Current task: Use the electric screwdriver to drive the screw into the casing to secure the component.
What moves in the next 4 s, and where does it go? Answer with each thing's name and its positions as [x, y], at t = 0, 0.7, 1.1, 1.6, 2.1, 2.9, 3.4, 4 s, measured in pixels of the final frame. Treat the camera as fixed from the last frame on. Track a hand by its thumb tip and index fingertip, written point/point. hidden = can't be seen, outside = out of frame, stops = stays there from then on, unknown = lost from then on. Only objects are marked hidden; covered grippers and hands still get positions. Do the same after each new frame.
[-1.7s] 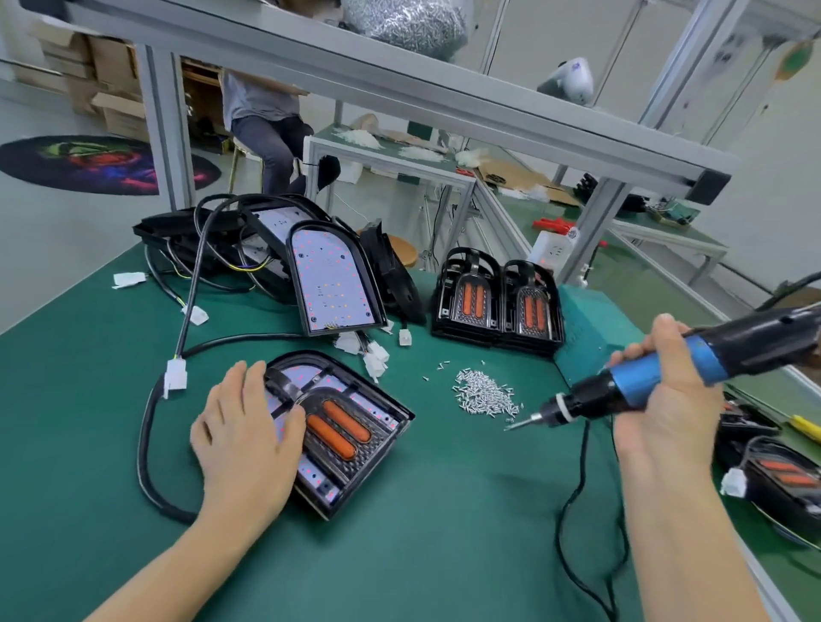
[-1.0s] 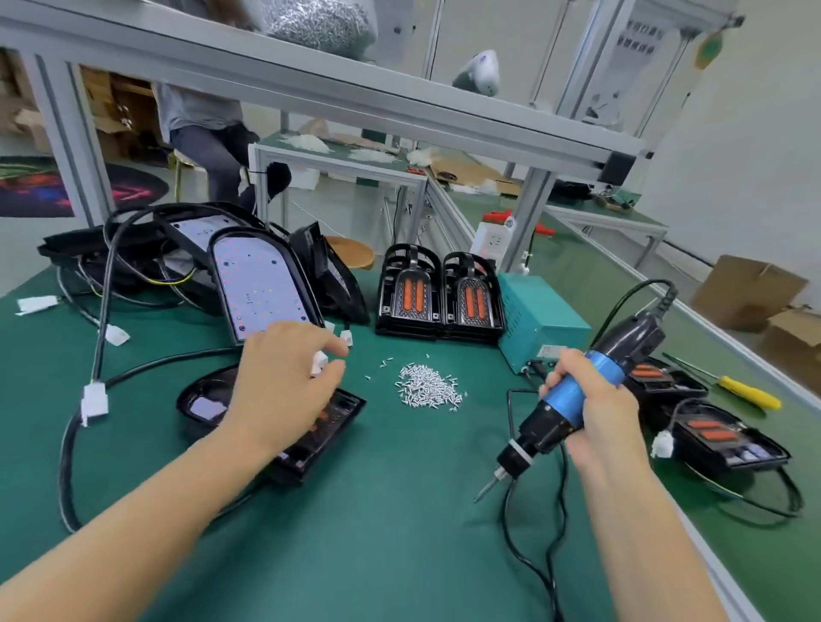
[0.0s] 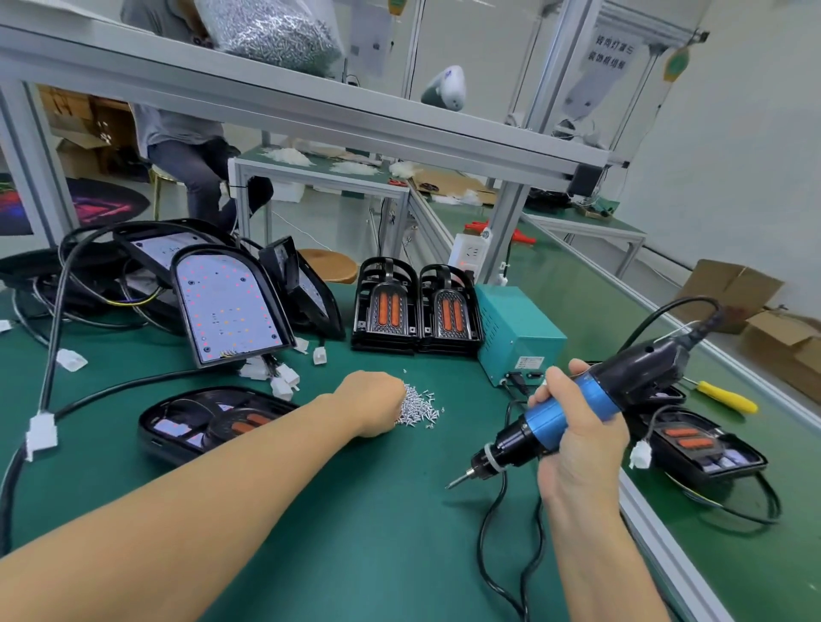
blue and black electric screwdriver: [572, 410] [579, 409] [564, 373] [450, 314] [430, 319] [431, 325] [435, 326] [413, 357]
black lamp casing with LED board and cable: [228, 430] [228, 430] [228, 430] [228, 430] [228, 430] [228, 430] [228, 430] [215, 450]
left hand: [376, 404]/[380, 412] [396, 397]/[397, 402] [360, 382]/[361, 372] [283, 380]/[291, 383] [283, 382]/[283, 394] [298, 402]/[301, 396] [285, 392]/[288, 395] [261, 433]/[259, 445]
right hand: [544, 370]/[568, 365] [548, 369]/[574, 362] [541, 334]/[563, 322] [427, 271]/[451, 262] [404, 281]/[431, 266] [407, 286]/[435, 274] [411, 289]/[435, 278] [385, 328]/[408, 310]

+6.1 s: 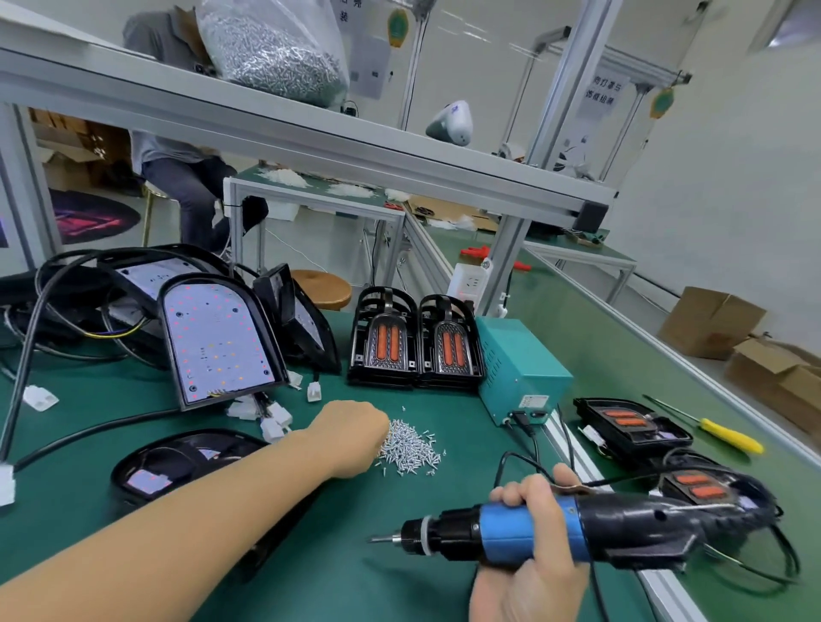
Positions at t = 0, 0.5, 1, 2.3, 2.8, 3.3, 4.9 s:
blue and black electric screwdriver: hidden [530, 483] [456, 434] [238, 388] [266, 393] [508, 458] [489, 403]
black lamp casing with LED board and cable: [212, 485] [212, 485] [212, 485] [205, 503] [204, 500] [227, 500] [227, 500]

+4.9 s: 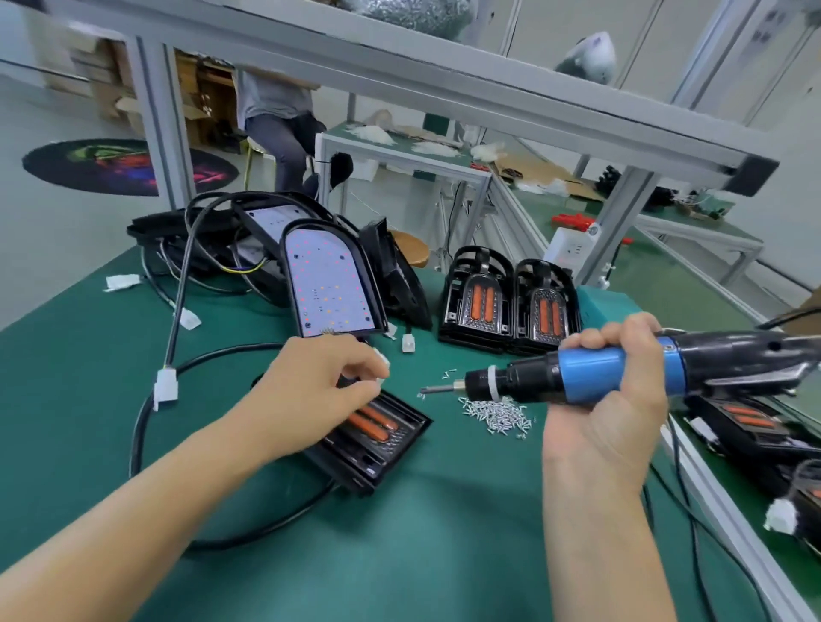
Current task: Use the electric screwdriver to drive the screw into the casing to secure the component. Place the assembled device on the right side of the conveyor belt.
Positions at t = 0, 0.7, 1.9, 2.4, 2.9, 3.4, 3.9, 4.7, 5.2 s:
blue and black electric screwdriver: [618, 371] [643, 371] [545, 362] [493, 363] [491, 363] [692, 398] [621, 460] stops
black lamp casing with LED board and cable: [349, 427] [349, 427] [343, 421] [342, 423] [340, 421] [341, 422] [340, 420] [342, 416] [327, 485]
left hand: [374, 385]/[389, 380] [476, 386]/[472, 378] [314, 495]/[366, 437] [320, 483]/[339, 463] [319, 474]/[340, 456] [315, 479]/[342, 460] [315, 504]/[350, 457] [251, 573]/[264, 473] [206, 482]/[200, 496]
right hand: [616, 326]/[633, 336] [636, 323]/[661, 325] [527, 321]/[541, 297] [469, 324]/[490, 308] [473, 315]/[492, 311] [653, 339]/[671, 354] [571, 429]/[612, 445] [339, 411]/[376, 388] [337, 501]/[351, 456]

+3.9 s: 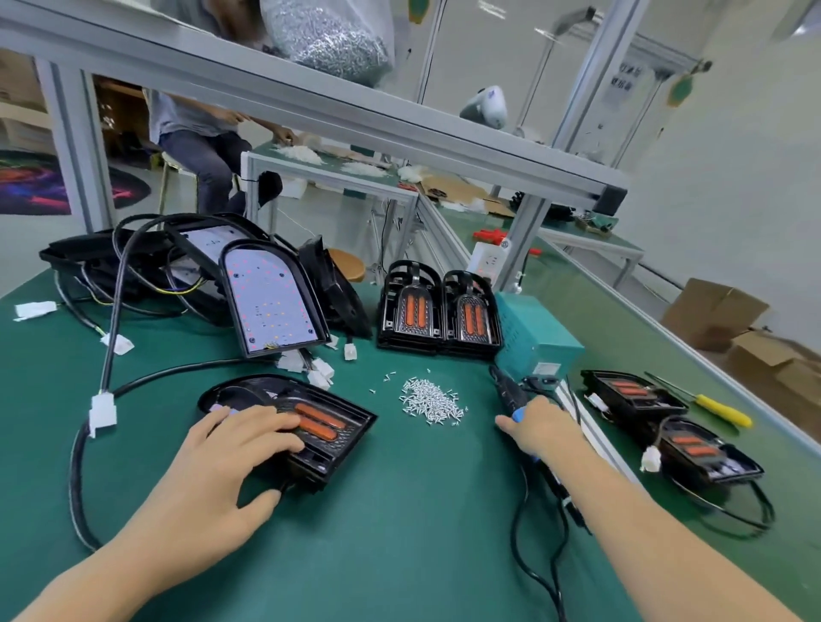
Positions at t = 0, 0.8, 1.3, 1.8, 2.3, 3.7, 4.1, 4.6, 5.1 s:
black lamp casing with LED board and cable: [293, 425] [287, 425] [274, 486] [289, 410] [314, 408] [356, 420] [398, 408] [597, 432] [795, 508]
left hand: [276, 497]/[306, 454] [218, 569]/[222, 479] [167, 491]/[156, 510] [211, 404]/[206, 432] [256, 400]/[249, 432] [236, 319]/[230, 330] [303, 359]/[295, 362] [538, 473]/[534, 428] [716, 496]/[707, 480]
right hand: [497, 413]/[531, 423] [292, 415]/[323, 394] [297, 493]/[306, 454] [306, 423]/[308, 409] [328, 410]/[307, 413] [360, 424]/[328, 427] [402, 406]/[377, 397] [578, 436]/[555, 407] [786, 507]/[768, 489]

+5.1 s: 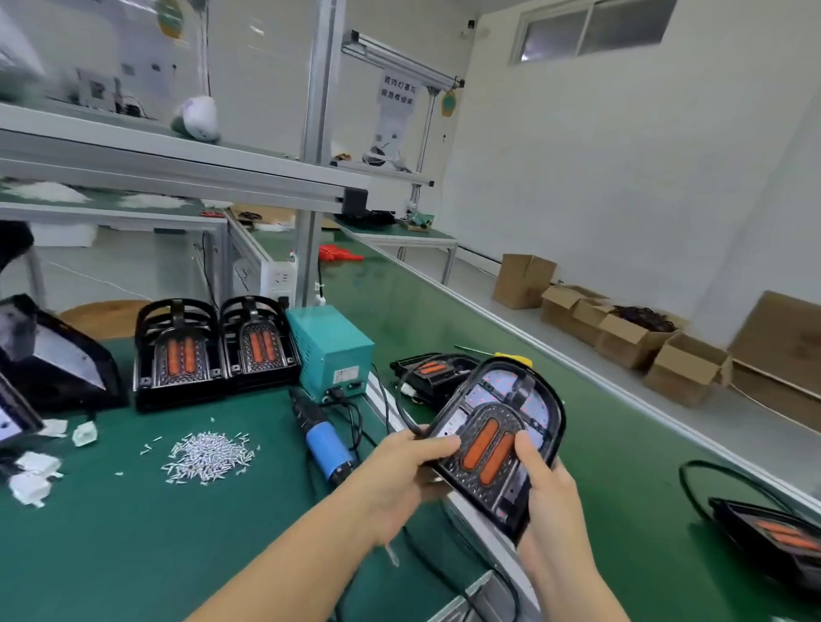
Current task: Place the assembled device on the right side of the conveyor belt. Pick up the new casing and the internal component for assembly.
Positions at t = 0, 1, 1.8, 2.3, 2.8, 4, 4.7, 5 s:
black lamp casing with LED board and cable: [495, 442] [555, 452] [565, 448] [552, 455] hidden hidden hidden hidden
black lamp casing with LED board and cable: [10, 413] [10, 413] [10, 413] [10, 413] [10, 413] outside outside [71, 513]
left hand: [461, 451]/[461, 437] [484, 496]/[517, 447] [414, 488]/[447, 440] [298, 450]/[302, 396] [45, 522]/[49, 446] outside outside outside
right hand: [515, 437]/[506, 426] [511, 479]/[522, 434] [516, 455]/[524, 419] [305, 430]/[315, 392] [56, 489]/[78, 433] outside outside [71, 503]/[47, 513]

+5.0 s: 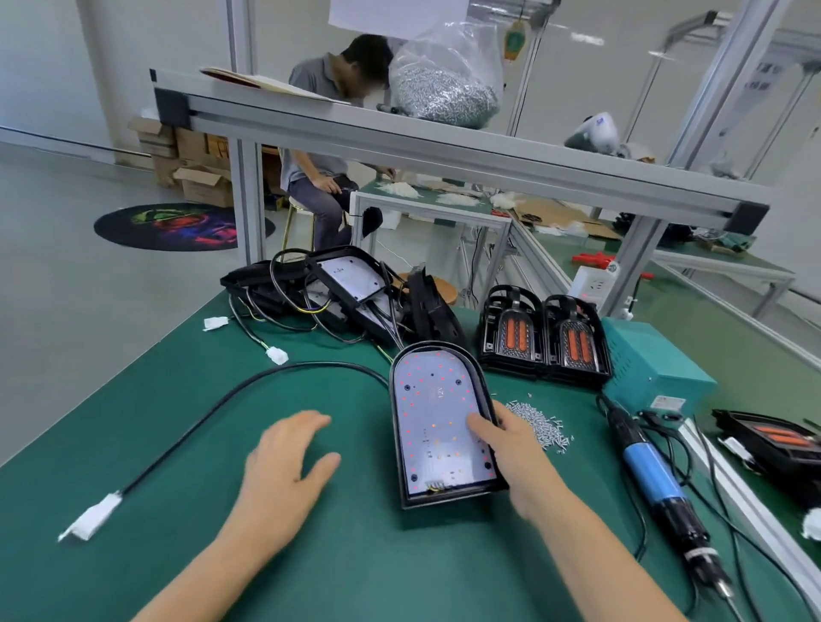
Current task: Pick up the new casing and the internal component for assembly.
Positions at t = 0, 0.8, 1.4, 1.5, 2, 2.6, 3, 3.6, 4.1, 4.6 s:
black lamp casing with LED board and cable: [443, 423] [431, 449] [419, 435] [415, 430] [414, 425] [416, 427] [405, 434] [413, 424] [414, 441] [434, 449]
black insert with two orange strips: [513, 331] [513, 331] [513, 331] [513, 331] [513, 331] [512, 314] [429, 377] [421, 420] [418, 441] [436, 449]
left hand: [332, 451]/[327, 413] [383, 394]/[370, 380] [359, 401]/[384, 398] [352, 397]/[383, 394] [349, 394]/[383, 388] [353, 396]/[385, 389] [350, 396]/[379, 386] [361, 391]/[388, 386] [382, 392]/[390, 390] [377, 421]/[380, 395]
right hand: [467, 419]/[460, 420] [445, 424]/[439, 417] [467, 370]/[482, 351] [464, 371]/[477, 350] [462, 357]/[470, 349] [530, 342]/[515, 317] [469, 432]/[441, 421] [446, 504]/[423, 501] [442, 454]/[433, 427] [625, 459]/[652, 442]

